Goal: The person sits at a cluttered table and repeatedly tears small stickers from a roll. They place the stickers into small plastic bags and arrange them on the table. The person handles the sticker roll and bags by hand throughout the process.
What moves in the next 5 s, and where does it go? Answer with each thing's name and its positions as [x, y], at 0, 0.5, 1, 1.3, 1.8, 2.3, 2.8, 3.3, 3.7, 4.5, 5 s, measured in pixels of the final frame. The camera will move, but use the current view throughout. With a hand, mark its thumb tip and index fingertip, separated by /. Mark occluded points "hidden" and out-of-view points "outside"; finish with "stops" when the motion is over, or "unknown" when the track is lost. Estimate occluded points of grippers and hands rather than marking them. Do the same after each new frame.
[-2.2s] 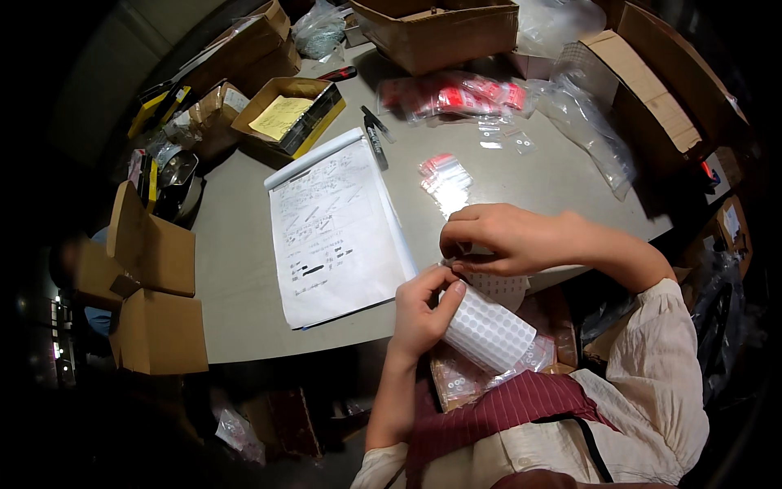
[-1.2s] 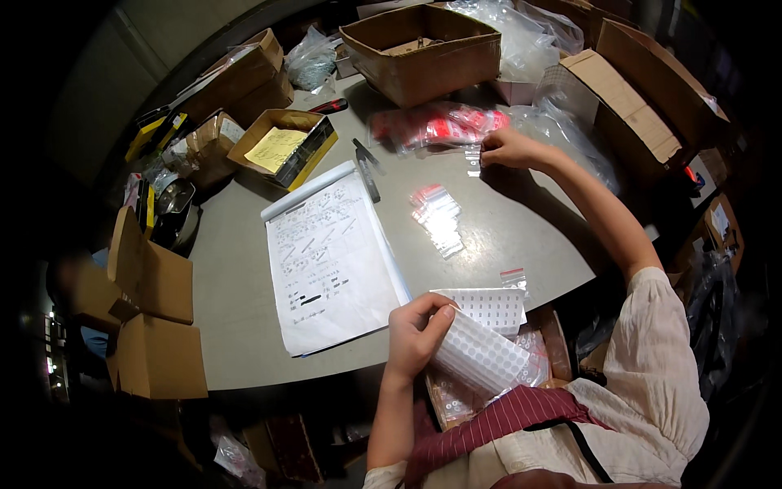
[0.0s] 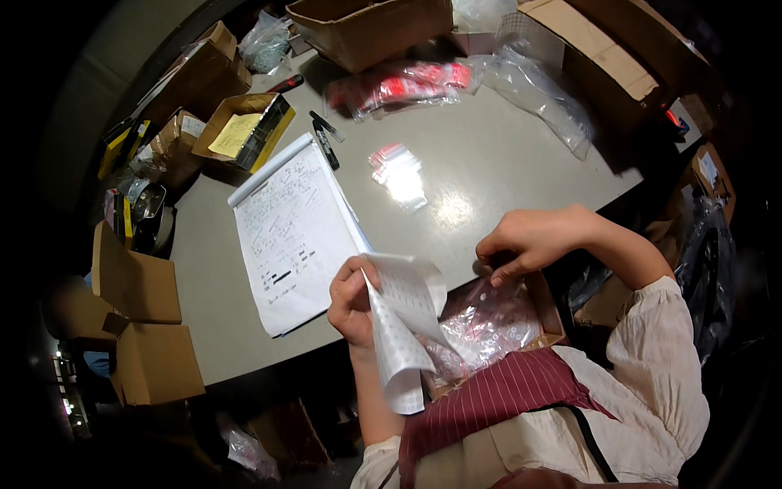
white sticker sheets: [403, 320] [429, 272] [442, 277] [441, 274] [443, 267] [454, 280] [455, 281] [450, 270] [446, 275] [439, 271] [441, 272]
small clear zip bag: hidden hidden hidden hidden hidden hidden hidden hidden hidden [398, 159] [466, 142]
left hand: [355, 277]/[372, 281] [377, 254]/[385, 248] [414, 259]/[407, 238] [414, 259]/[408, 242] [415, 265]/[412, 254] [425, 281]/[425, 267] [423, 273]/[421, 258] [419, 268]/[415, 253] [416, 258]/[414, 247] [410, 249]/[406, 240] [413, 250]/[409, 243]
right hand: [500, 284]/[494, 262] [457, 266]/[456, 241] [450, 239]/[441, 230] [449, 241]/[440, 232] [464, 208]/[455, 195] [470, 243]/[460, 234] [466, 241]/[461, 246] [467, 238]/[464, 236] [474, 221]/[460, 204] [422, 157]/[421, 150] [475, 141]/[501, 138]

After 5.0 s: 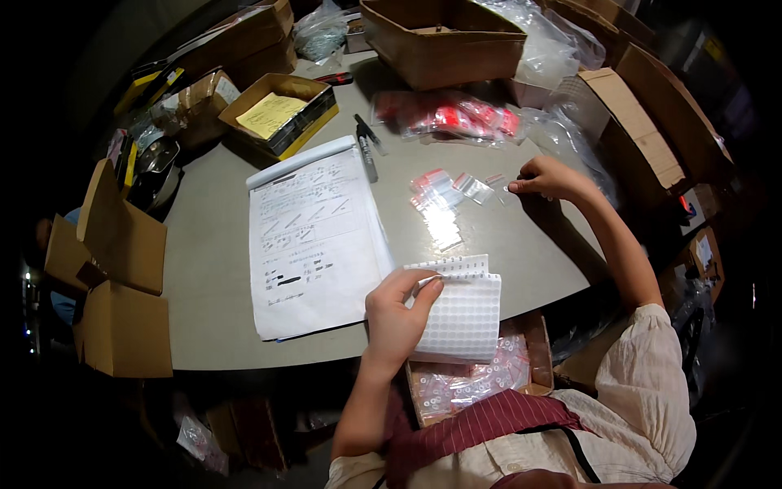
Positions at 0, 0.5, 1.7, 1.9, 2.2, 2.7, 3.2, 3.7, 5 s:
small clear zip bag: [499, 187] [482, 191] [531, 204] [536, 214] [531, 199] [525, 186] [540, 190] [556, 194] [556, 194]
right hand: [508, 189]/[531, 191] [489, 192]/[479, 182] [538, 211]/[556, 202] [544, 216]/[560, 205] [522, 188]/[527, 183] [536, 190]/[523, 169] [528, 180]/[524, 154] [467, 270]/[460, 256] [456, 186]/[457, 174]

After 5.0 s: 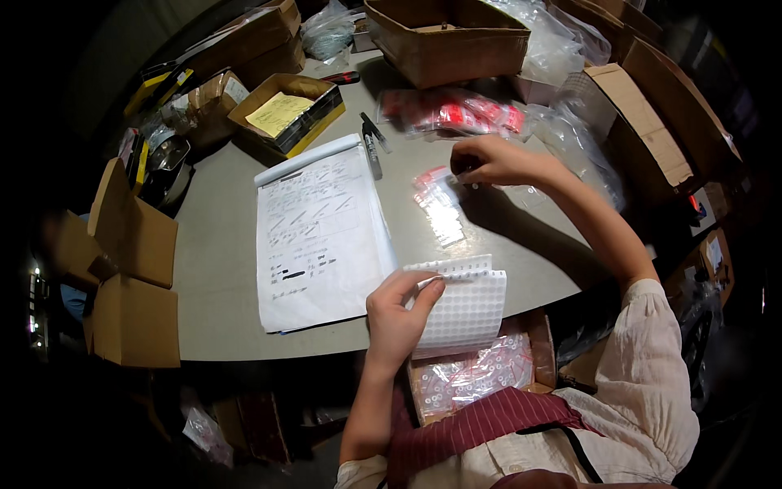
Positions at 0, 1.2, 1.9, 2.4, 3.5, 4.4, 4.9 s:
white sticker sheets: [463, 306] [460, 304] [464, 306] [462, 308] [467, 316] [472, 313] [472, 323]
small clear zip bag: hidden hidden hidden [480, 210] [541, 222] stops
left hand: [438, 285]/[433, 275] [436, 279]/[432, 272] [441, 282]/[438, 276] [438, 283]/[434, 275] [443, 291]/[440, 283] [450, 296]/[446, 287] [449, 299]/[448, 289]
right hand: [461, 183]/[463, 171] [483, 179]/[465, 168] [477, 187]/[475, 168] [490, 210]/[486, 200] [477, 279]/[463, 266] [490, 199]/[484, 185] [449, 276]/[450, 261]

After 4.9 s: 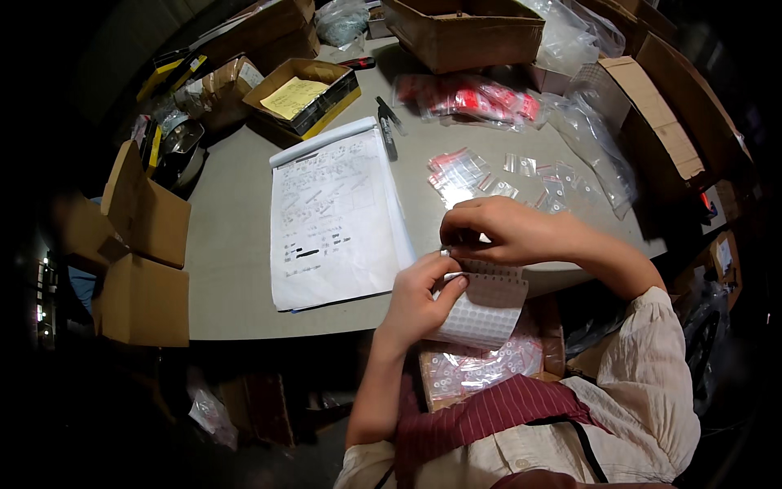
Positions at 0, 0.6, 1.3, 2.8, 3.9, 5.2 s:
white sticker sheets: [484, 306] [480, 292] [480, 286] [473, 318] [482, 330] [462, 318]
left hand: [461, 281]/[461, 271] [459, 276]/[458, 267] [456, 274]/[455, 268] [445, 308]/[445, 301] [457, 295]/[454, 290] [425, 299]/[428, 294]
right hand: [463, 257]/[464, 242] [481, 164]/[479, 152] [471, 167]/[469, 153] [489, 201]/[488, 181] [507, 305]/[502, 299] [508, 194]/[502, 182]

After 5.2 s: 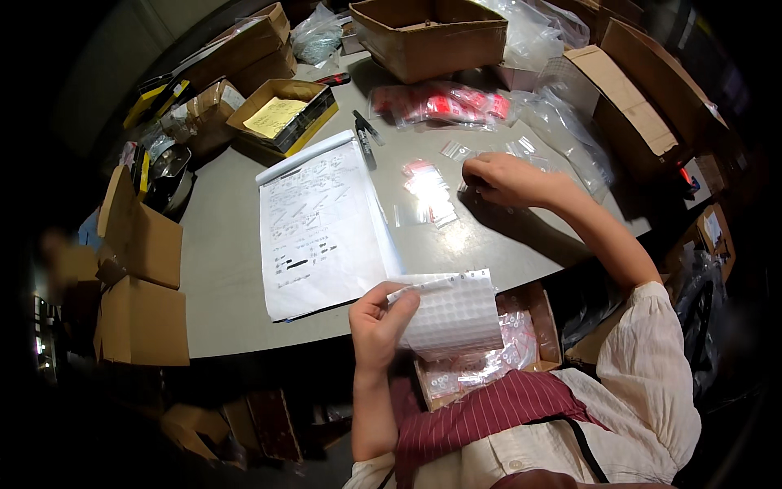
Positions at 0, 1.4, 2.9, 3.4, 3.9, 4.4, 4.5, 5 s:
white sticker sheets: [450, 313] [454, 307] [447, 311] [465, 309] [464, 301] stops
small clear zip bag: [563, 180] [563, 180] [563, 180] [563, 180] [563, 180] [560, 180] [560, 181] [549, 227]
small clear zip bag: [512, 213] [512, 213] [495, 237] hidden hidden hidden hidden hidden
small clear zip bag: [456, 234] [456, 234] [481, 264] hidden hidden hidden hidden hidden
left hand: [412, 298]/[414, 293] [424, 294]/[422, 289] [405, 300]/[405, 295] [429, 304]/[427, 299] [434, 287]/[433, 282] stops
right hand: [484, 191]/[477, 181] [536, 231]/[535, 216] [510, 261]/[487, 228] [513, 284]/[500, 268] [513, 285]/[508, 272] [565, 187]/[567, 177] [563, 186]/[565, 176] [542, 173]/[542, 161]

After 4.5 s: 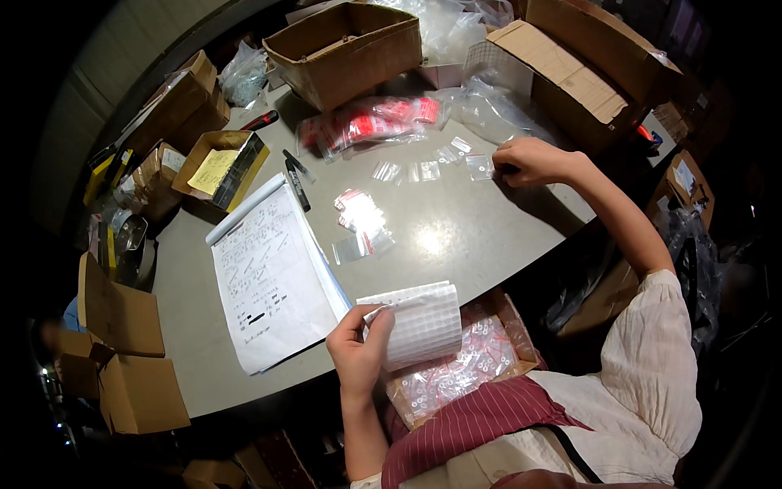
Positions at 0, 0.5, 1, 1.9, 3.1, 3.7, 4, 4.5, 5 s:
small clear zip bag: [506, 174] [501, 225] [501, 225] hidden hidden hidden hidden hidden hidden
right hand: [510, 178]/[511, 167] [483, 170]/[481, 158] [484, 181]/[489, 150] [441, 303]/[411, 287] [457, 139]/[462, 141] [437, 154]/[440, 143] [443, 150]/[444, 137] [429, 167]/[418, 151] [436, 165]/[422, 144]

